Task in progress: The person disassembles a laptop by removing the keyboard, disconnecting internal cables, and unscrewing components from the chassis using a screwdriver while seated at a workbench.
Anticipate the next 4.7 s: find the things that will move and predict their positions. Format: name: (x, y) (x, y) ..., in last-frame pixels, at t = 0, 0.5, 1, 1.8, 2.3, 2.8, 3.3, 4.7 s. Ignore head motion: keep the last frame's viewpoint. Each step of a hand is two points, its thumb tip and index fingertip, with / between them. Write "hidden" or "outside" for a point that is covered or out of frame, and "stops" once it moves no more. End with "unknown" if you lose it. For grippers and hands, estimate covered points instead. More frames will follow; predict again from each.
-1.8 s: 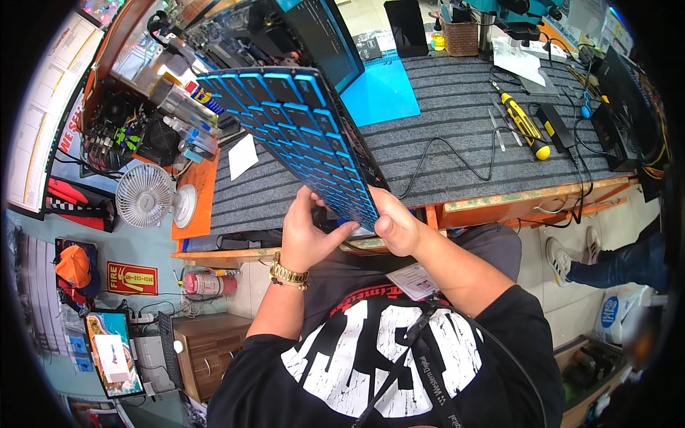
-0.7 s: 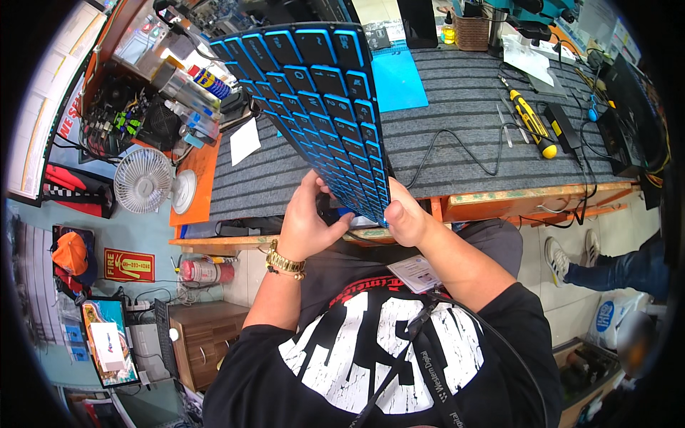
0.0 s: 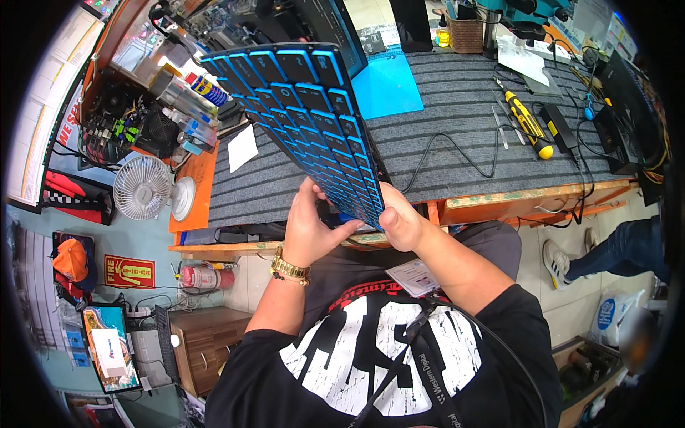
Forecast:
black laptop keyboard with blue-edged keys: (311, 126) (317, 119) (323, 116) (316, 120) (309, 126) (312, 123) (321, 118) (311, 124)
left hand: (358, 223)/(318, 167) (359, 223)/(321, 169) (361, 219)/(324, 179) (366, 222)/(324, 177) (366, 222)/(323, 177) (361, 222)/(319, 169) (370, 231)/(315, 169) (368, 227)/(308, 173)

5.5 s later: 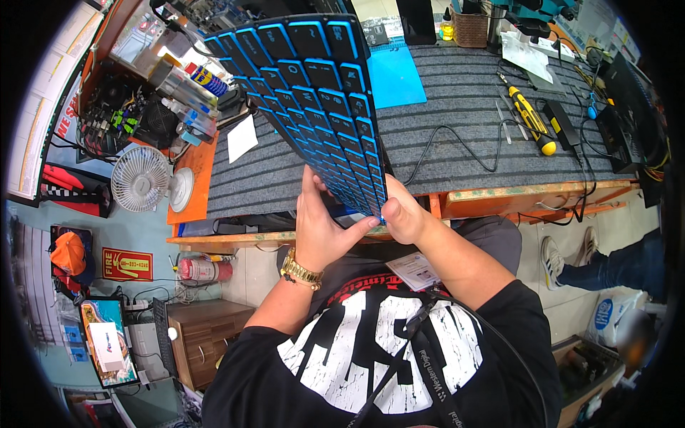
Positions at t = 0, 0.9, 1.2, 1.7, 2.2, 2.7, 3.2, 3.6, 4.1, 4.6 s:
black laptop keyboard with blue-edged keys: (319, 105) (317, 110) (320, 105) (327, 105) (324, 105) (322, 106) (313, 109) (314, 108) (314, 113) (291, 129)
left hand: (368, 218)/(313, 163) (375, 220)/(317, 166) (371, 219)/(317, 162) (348, 208)/(324, 171) (336, 203)/(326, 178) (349, 206)/(330, 180) (350, 206)/(329, 183) (350, 205)/(329, 182) (333, 201)/(298, 166) (381, 224)/(253, 155)

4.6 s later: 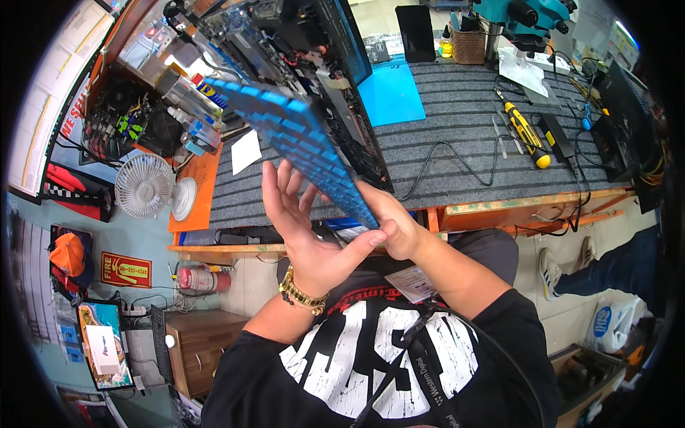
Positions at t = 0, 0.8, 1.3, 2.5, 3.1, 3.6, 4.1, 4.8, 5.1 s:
black laptop keyboard with blue-edged keys: (298, 144) (272, 184) (274, 189) (273, 188) (271, 188) (269, 189) (265, 203) stops
left hand: (381, 236)/(260, 168) (359, 230)/(249, 172) (355, 236)/(270, 160) (354, 237)/(267, 165) unknown
right hand: (395, 226)/(328, 181) (373, 162)/(376, 121) (355, 150)/(337, 120) (353, 136)/(339, 116) (352, 134)/(337, 113) (357, 134)/(331, 111) (349, 145)/(325, 118) (348, 148)/(333, 123) (350, 148)/(331, 124)

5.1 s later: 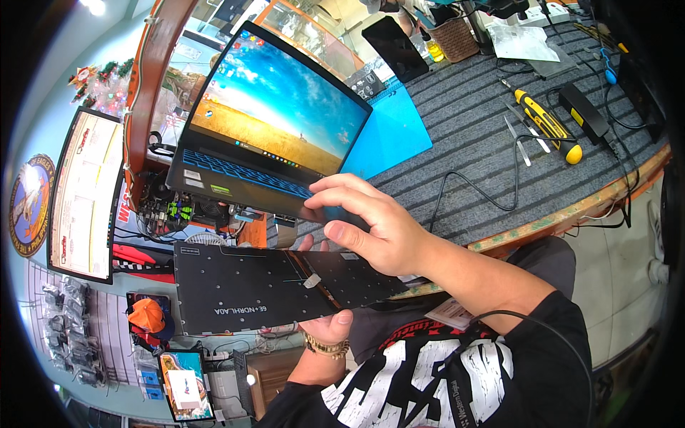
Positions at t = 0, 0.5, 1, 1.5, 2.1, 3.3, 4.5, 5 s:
right hand: (326, 231)/(311, 207) (328, 231)/(311, 210) (330, 229)/(313, 197) (329, 231)/(314, 204) (326, 231)/(316, 207) (330, 230)/(322, 200) (331, 230)/(315, 203) (338, 227)/(323, 193)

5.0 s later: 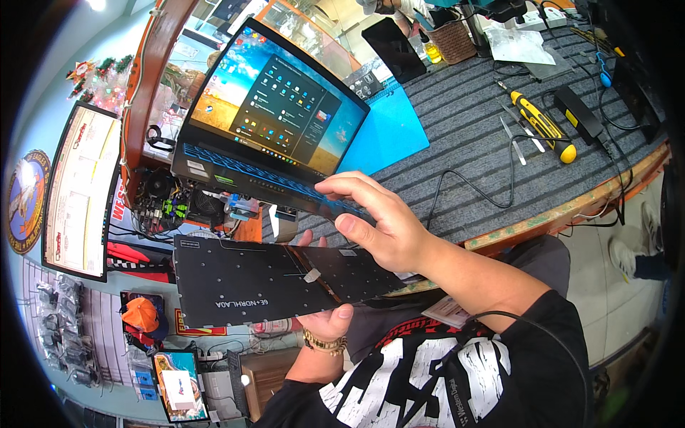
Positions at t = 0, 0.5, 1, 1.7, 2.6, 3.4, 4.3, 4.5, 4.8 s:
black laptop keyboard with blue-edged keys: (275, 280) (265, 268) (267, 256) (302, 225) (356, 198) (401, 193) (418, 204) (418, 202) (414, 207)
white paper slip: hidden (279, 214) (279, 214) (279, 214) (279, 214) (294, 206) (253, 155) (253, 154) (238, 170)
left hand: (350, 308)/(284, 241) (286, 275)/(286, 233) (361, 291)/(273, 247) (378, 291)/(277, 235) (360, 317)/(276, 230) (301, 206)/(275, 201) (250, 152)/(248, 148) (252, 151)/(244, 150) (246, 163)/(243, 167)
right hand: (338, 222)/(323, 189) (350, 361)/(343, 342) (332, 421)/(302, 414) outside (384, 294)/(382, 217) (391, 315)/(382, 225) (392, 325)/(378, 236) stops

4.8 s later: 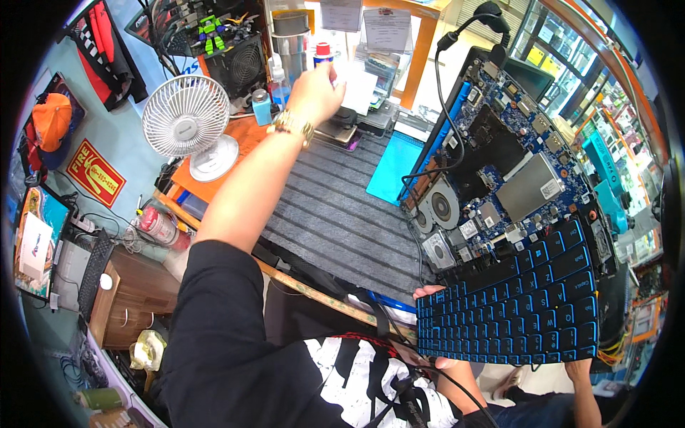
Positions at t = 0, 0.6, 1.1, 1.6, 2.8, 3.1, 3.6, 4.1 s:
black laptop keyboard with blue-edged keys: (514, 306) (512, 295) (516, 297) (515, 293) stops
small black vape device: hidden (277, 113) (290, 192) (351, 417) outside outside outside outside
left hand: (342, 86)/(329, 83) (288, 119)/(278, 119) (280, 185)/(315, 168) (353, 409)/(392, 386) outside stops

